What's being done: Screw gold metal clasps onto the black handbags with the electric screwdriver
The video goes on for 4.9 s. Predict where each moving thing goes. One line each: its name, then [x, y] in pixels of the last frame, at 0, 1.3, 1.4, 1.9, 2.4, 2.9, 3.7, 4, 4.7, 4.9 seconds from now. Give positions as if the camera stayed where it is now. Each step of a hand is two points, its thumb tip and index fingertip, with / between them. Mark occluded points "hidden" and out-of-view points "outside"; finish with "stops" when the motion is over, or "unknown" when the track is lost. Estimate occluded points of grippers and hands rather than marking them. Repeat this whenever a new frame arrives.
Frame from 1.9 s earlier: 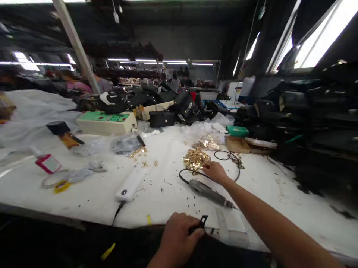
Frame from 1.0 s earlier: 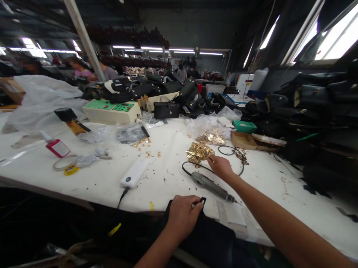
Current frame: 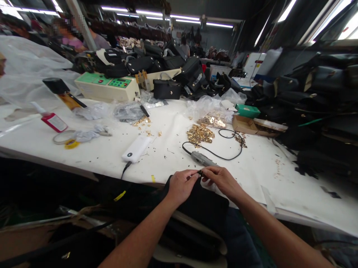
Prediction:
left hand: [197, 174]/[201, 172] [197, 175]/[200, 177] [197, 175]/[200, 177] [197, 173]/[199, 176] [197, 173]/[199, 177] [196, 184]/[197, 186] [199, 186]/[201, 187] stops
right hand: [203, 171]/[199, 175] [203, 174]/[198, 178] [203, 174]/[198, 178] [201, 171]/[198, 175] [200, 171]/[199, 173] [201, 172]/[199, 175] [201, 172]/[199, 174] [202, 177]/[199, 173] stops

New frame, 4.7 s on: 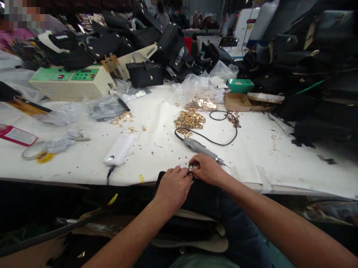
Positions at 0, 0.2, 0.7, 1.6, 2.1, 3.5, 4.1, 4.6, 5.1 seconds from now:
black handbag: [191, 210] [192, 211] [192, 212] [191, 212] [191, 212] [192, 210] [201, 191] [197, 197] [193, 204]
left hand: [191, 182]/[192, 179] [192, 182]/[193, 179] [192, 182]/[192, 182] [191, 182]/[191, 183] [192, 183]/[192, 182] [191, 181]/[192, 177] [189, 178]/[193, 172] unknown
right hand: [195, 170]/[190, 165] [195, 170]/[190, 166] [194, 170]/[191, 167] [194, 171]/[191, 166] [194, 172]/[191, 166] [194, 171]/[191, 166] [193, 171]/[189, 159] [241, 127]/[238, 124] [243, 127]/[242, 128]

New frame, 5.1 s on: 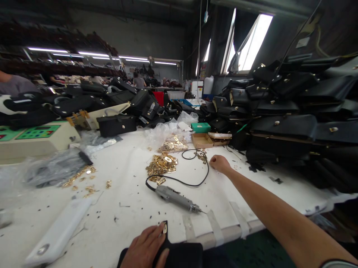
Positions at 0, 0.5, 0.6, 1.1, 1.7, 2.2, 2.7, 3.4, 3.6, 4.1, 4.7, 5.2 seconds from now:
black handbag: outside outside outside outside outside outside outside outside outside outside [178, 265] [179, 261]
gold metal clasp plate: [210, 162] [191, 212] [178, 228] [167, 233] [165, 233] [166, 235] [165, 233] [165, 233] [165, 233] [166, 229] [166, 226] [166, 226]
gray corded electric screwdriver: [177, 199] [177, 199] [177, 199] [177, 199] [177, 199] [177, 199] [177, 199] [177, 199] [177, 199] [173, 197] [234, 155] [230, 152]
right hand: [212, 165]/[211, 165] [194, 208]/[192, 207] [182, 228]/[180, 222] [169, 227]/[167, 231] [166, 228]/[162, 230] [165, 228]/[162, 229] [169, 224]/[164, 230] [169, 225]/[163, 231] [168, 225]/[162, 231] [173, 206]/[174, 195] [224, 151]/[227, 155] [222, 147]/[225, 151]

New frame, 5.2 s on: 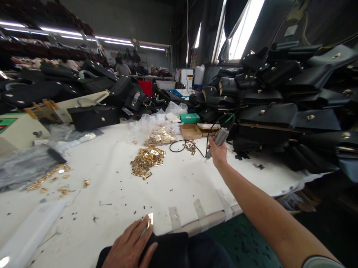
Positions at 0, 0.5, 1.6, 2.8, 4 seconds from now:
black handbag: [163, 252] [164, 255] [163, 258] outside outside
gold metal clasp plate: [150, 220] [150, 220] [150, 221] [147, 229] [148, 229]
gray corded electric screwdriver: [217, 142] [218, 141] [220, 142] [166, 195] [166, 194]
left hand: [154, 246]/[154, 226] [154, 246]/[154, 225] [155, 245]/[154, 226] [155, 247]/[156, 233] [155, 246]/[157, 231]
right hand: [209, 137]/[212, 141] [210, 137]/[212, 141] [211, 136]/[214, 141] [152, 193]/[159, 197] [152, 195]/[157, 200]

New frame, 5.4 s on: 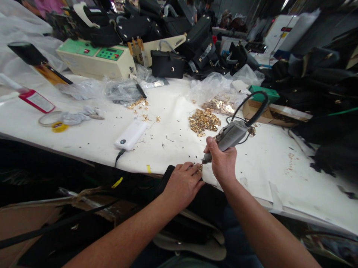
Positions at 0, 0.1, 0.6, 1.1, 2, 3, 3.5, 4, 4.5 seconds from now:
gray corded electric screwdriver: [226, 141] [224, 141] [220, 140] [219, 139] [233, 144] [234, 144] [229, 147] [218, 148] [216, 148]
left hand: [204, 183]/[204, 176] [204, 183]/[204, 176] [203, 183]/[203, 175] [204, 183]/[203, 176] [204, 183]/[204, 176] [203, 184]/[204, 175] [202, 183]/[202, 162] [202, 182]/[203, 167] [202, 182]/[202, 168]
right hand: [208, 138]/[209, 147] [204, 139]/[207, 149] [202, 142]/[205, 152] [200, 142]/[205, 153] [213, 143]/[215, 151] [214, 142]/[216, 150] [208, 147]/[210, 153] [200, 151]/[204, 159] [199, 151]/[203, 158]

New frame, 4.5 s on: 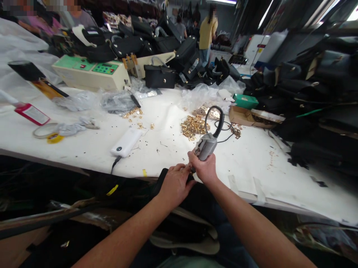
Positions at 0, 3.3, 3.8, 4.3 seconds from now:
gray corded electric screwdriver: [204, 150] [210, 155] stops

